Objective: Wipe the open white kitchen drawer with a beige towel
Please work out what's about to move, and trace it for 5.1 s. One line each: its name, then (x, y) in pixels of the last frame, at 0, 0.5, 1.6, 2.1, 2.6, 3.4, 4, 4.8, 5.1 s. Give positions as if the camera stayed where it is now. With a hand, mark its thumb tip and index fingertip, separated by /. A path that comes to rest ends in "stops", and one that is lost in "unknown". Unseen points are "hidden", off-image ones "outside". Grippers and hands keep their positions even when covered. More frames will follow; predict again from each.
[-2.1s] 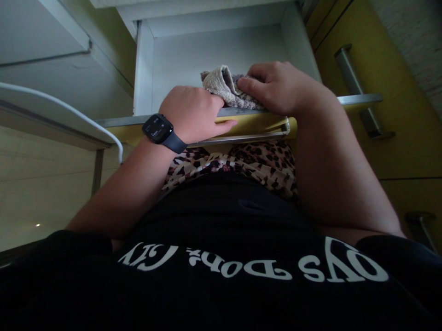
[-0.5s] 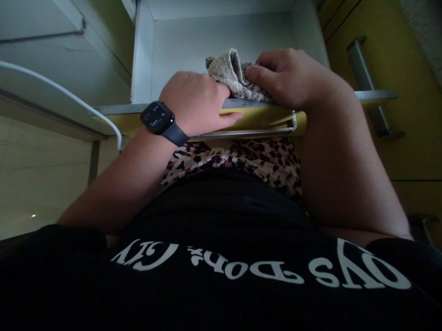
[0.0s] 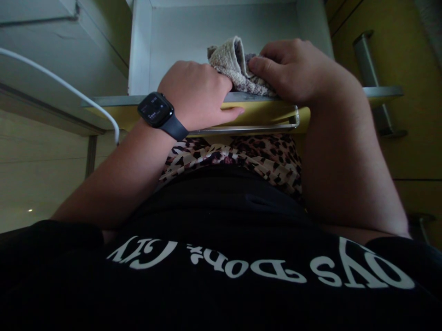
right hand: (249, 63)/(255, 80) (251, 63)/(259, 78) (250, 63)/(256, 80) (249, 63)/(257, 80) (250, 64)/(257, 79) (250, 64)/(264, 80) stops

